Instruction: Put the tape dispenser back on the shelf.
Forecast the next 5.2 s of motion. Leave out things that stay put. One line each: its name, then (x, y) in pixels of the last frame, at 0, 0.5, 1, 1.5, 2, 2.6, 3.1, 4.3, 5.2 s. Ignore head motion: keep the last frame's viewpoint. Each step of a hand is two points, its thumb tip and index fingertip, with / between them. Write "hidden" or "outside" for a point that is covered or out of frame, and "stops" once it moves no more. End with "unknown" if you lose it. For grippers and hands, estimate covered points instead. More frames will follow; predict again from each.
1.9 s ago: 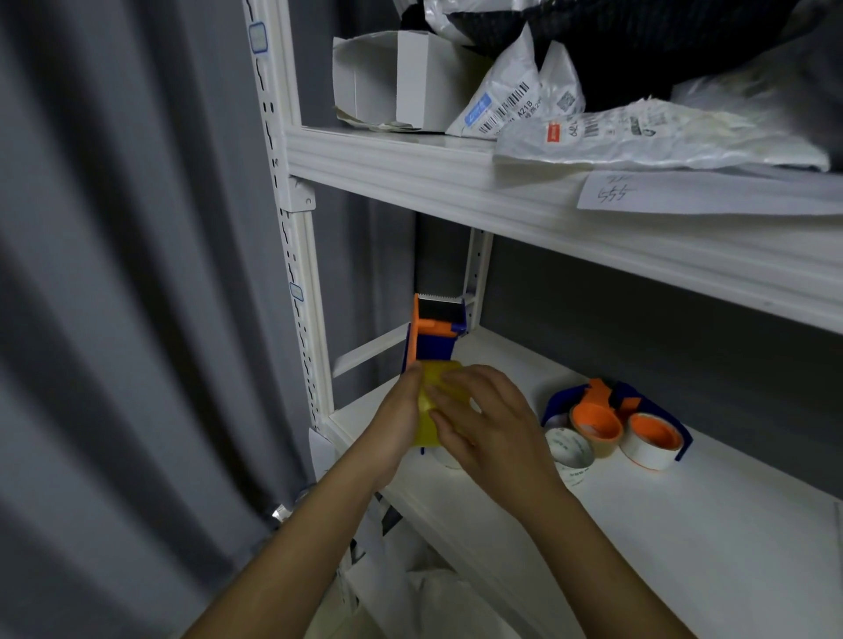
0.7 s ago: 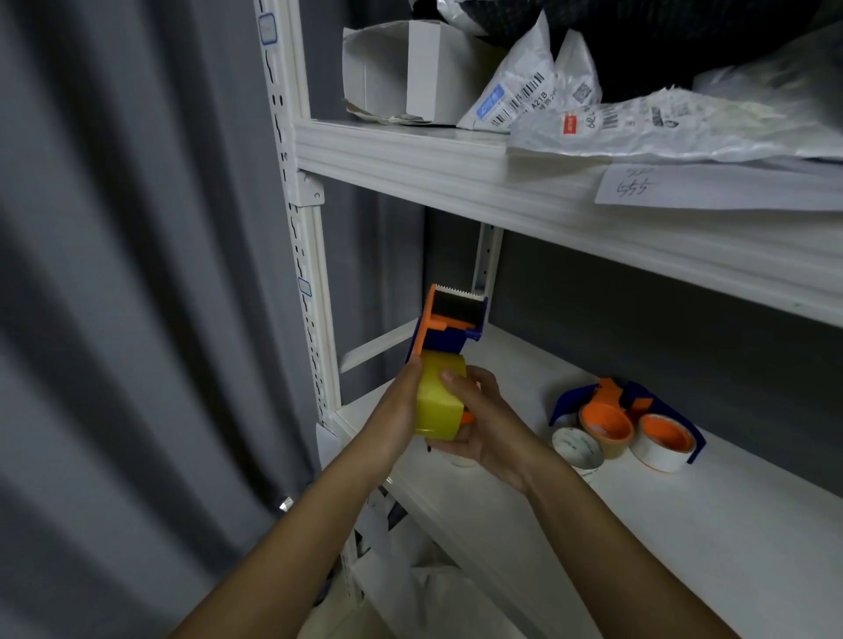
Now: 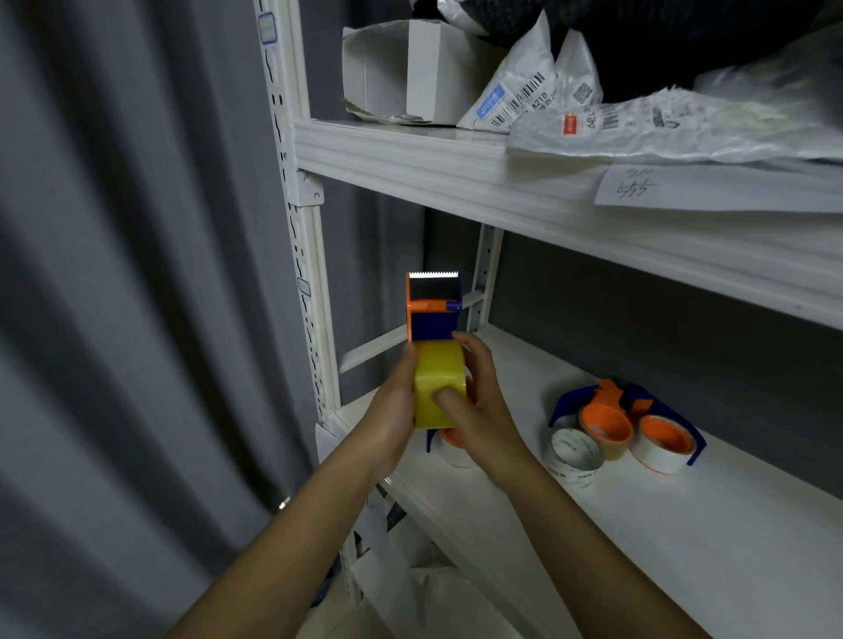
orange and blue tape dispenser with yellow tape: (436, 353) (440, 348) (428, 342) (422, 346) (428, 342) (431, 360) (412, 353) (393, 347) (397, 345)
left hand: (413, 345)/(441, 350) (416, 348)/(437, 342) (402, 333)/(432, 336) (402, 334)/(434, 340) (405, 331)/(434, 333) (446, 365)/(445, 344) (448, 412)/(448, 364) (445, 393)/(439, 364) (444, 395)/(431, 348)
right hand: (437, 395)/(449, 330) (443, 360)/(448, 327) (433, 401)/(440, 333) (412, 411)/(433, 326) (422, 375)/(440, 312) (444, 366)/(439, 326) (441, 380)/(437, 376) (430, 373)/(426, 356) (433, 373)/(425, 358)

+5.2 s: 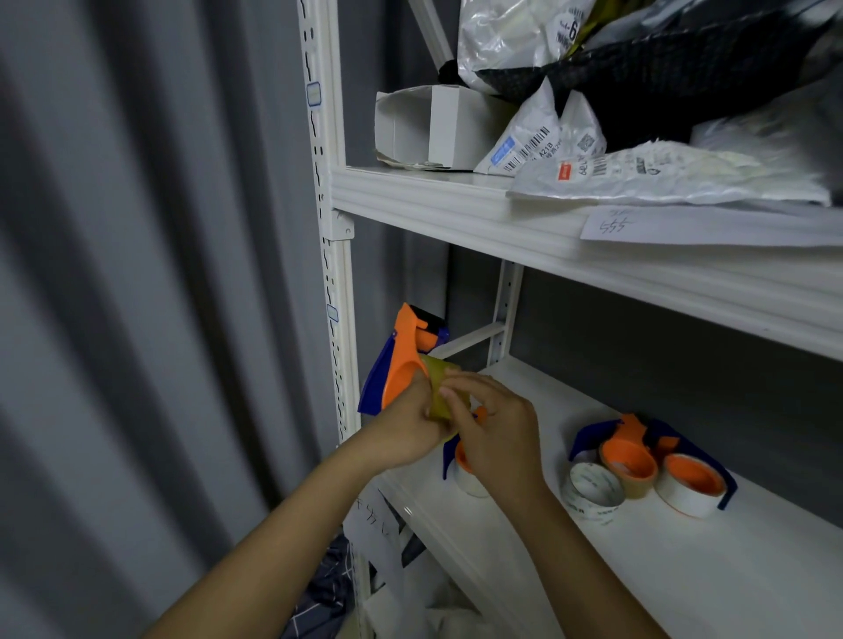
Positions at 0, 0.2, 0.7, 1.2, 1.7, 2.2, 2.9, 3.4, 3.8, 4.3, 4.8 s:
orange and blue tape dispenser with yellow tape: (414, 366) (413, 368) (424, 368) (433, 365) (458, 391) (454, 375) (456, 375) (460, 404) (454, 403) (455, 424) (451, 425)
left hand: (457, 416)/(446, 371) (460, 419)/(454, 384) (469, 419)/(457, 368) (476, 420)/(477, 376) (456, 378)/(475, 382) (455, 373)/(475, 377) (472, 390)/(476, 407) (463, 395)/(450, 422) (460, 403)/(451, 428) (458, 400)/(450, 429) (438, 415)/(447, 425)
right hand: (447, 393)/(439, 379) (448, 386)/(443, 387) (456, 387)/(453, 371) (475, 377)/(468, 380) (466, 378)/(461, 380) (468, 391)/(469, 371) (494, 373)/(493, 380) (473, 404)/(468, 409) (468, 408)/(463, 409) (496, 385)/(496, 386) (504, 362)/(506, 362)

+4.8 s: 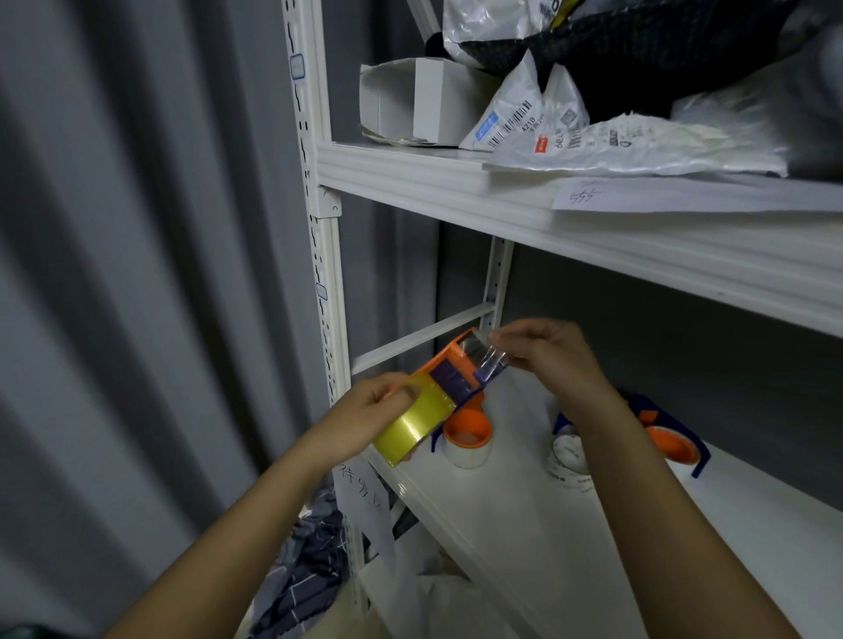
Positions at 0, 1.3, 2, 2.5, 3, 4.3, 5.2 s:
orange and blue tape dispenser with yellow tape: (435, 395) (437, 370) (431, 373) (427, 388) (434, 384) (419, 397) (412, 393)
left hand: (422, 386)/(432, 396) (434, 374)/(426, 377) (422, 385)/(427, 376) (435, 383)/(431, 382) (430, 396)/(435, 376) (419, 389)/(418, 400) (404, 392)/(413, 393)
right hand: (487, 335)/(488, 335) (473, 303)/(475, 305) (485, 307)/(488, 314) (478, 312)/(486, 322) (495, 316)/(495, 325) (459, 320)/(460, 328) (473, 314)/(472, 322)

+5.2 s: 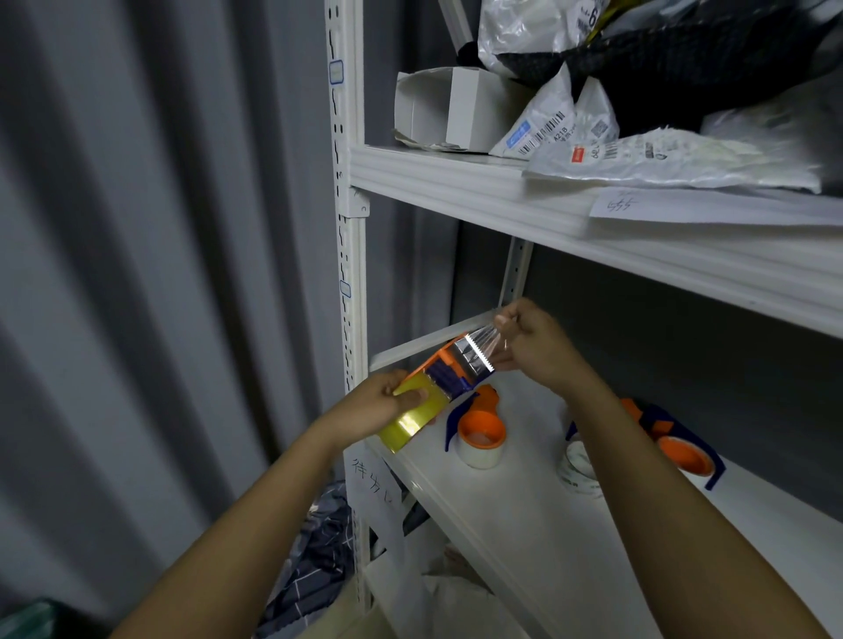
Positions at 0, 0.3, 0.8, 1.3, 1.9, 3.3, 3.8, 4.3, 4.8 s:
orange and blue tape dispenser with yellow tape: (435, 390) (433, 394) (405, 421) (407, 416) (426, 403) (438, 392) (457, 401) (476, 406) (465, 395)
left hand: (427, 388)/(436, 389) (425, 391)/(433, 394) (396, 393)/(389, 420) (400, 386)/(394, 413) (412, 372)/(412, 400) (424, 359)/(426, 384) (443, 364)/(444, 387) (452, 364)/(460, 384) (447, 371)/(455, 375)
right hand: (497, 315)/(496, 324) (496, 317)/(494, 326) (540, 297)/(533, 311) (463, 352)/(467, 348) (473, 360)/(473, 354) (486, 343)/(474, 352) (520, 359)/(512, 353) (457, 430)/(485, 380) (461, 385)/(463, 384)

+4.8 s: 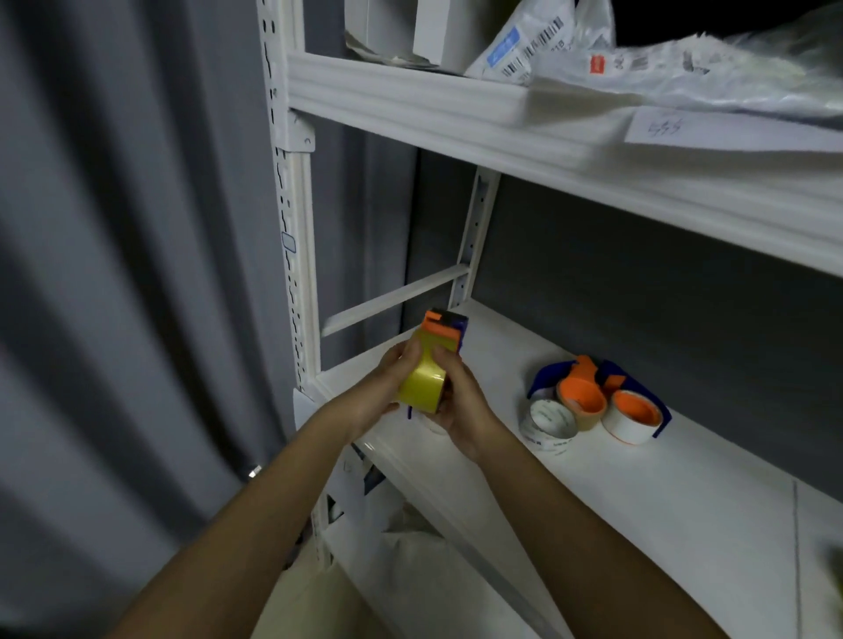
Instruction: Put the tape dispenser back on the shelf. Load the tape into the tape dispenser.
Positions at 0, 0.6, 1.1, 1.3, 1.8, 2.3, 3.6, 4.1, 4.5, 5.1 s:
orange and blue tape dispenser with yellow tape: (432, 361) (394, 369) (406, 377) (408, 376) (409, 376) (394, 368) stops
orange and blue tape dispenser with white core: (428, 419) (428, 419) (455, 393) (469, 398) (468, 401) (458, 393) stops
yellow tape roll: hidden hidden outside outside outside outside outside outside outside (594, 521)
left hand: (415, 337)/(421, 340) (390, 334)/(387, 353) (404, 339)/(402, 359) (408, 336)/(403, 358) (410, 340)/(405, 322) (530, 378)/(535, 382) outside outside outside (549, 496)/(536, 494)
right hand: (429, 351)/(428, 348) (453, 384)/(457, 365) (436, 406)/(471, 396) (444, 415)/(482, 400) (468, 402)/(482, 390) (549, 459)/(561, 430) outside outside outside (618, 532)/(600, 508)

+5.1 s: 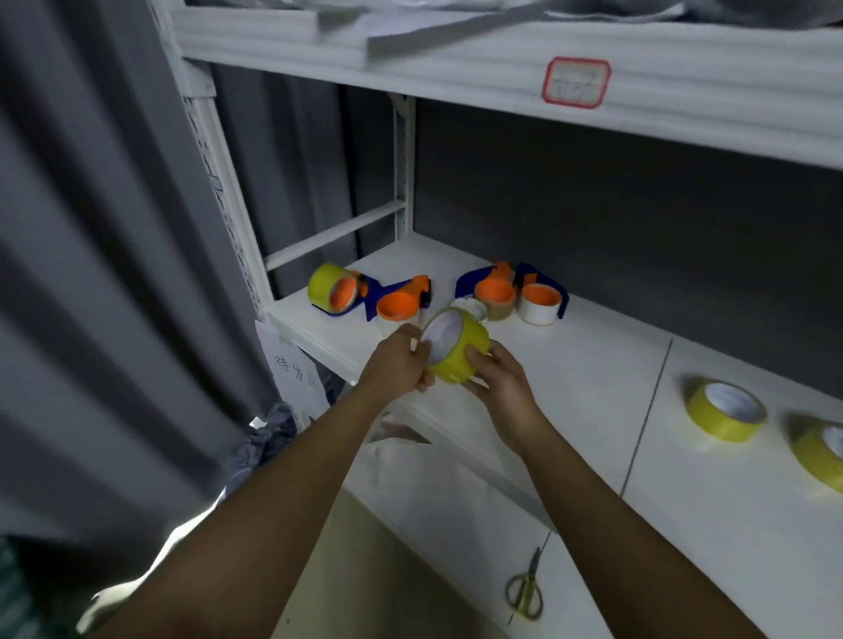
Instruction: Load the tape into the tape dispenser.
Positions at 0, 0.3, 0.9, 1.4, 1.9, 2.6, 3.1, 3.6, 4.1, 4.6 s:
orange and blue tape dispenser with white core: (398, 303) (398, 303) (400, 303) (405, 303) (365, 303) (358, 299) (357, 296) (357, 278) (352, 270) (359, 276)
yellow tape roll: (454, 345) (437, 320) (438, 340) (390, 317) stops
left hand: (427, 337)/(424, 342) (407, 325)/(410, 327) (404, 319)/(407, 297) (390, 259)/(396, 261) (338, 252)/(328, 245) (333, 272)/(323, 239) (329, 249)/(335, 219) (324, 242)/(336, 242) (327, 245)/(332, 232) (322, 250)/(321, 234)
right hand: (466, 346)/(457, 335) (441, 310)/(438, 327) (435, 361)/(433, 342) (400, 292)/(417, 258) (366, 280)/(362, 268) (345, 261)/(337, 248) (322, 270)/(328, 232) (329, 244)/(344, 227) (325, 232)/(331, 216) (349, 247)/(340, 231)

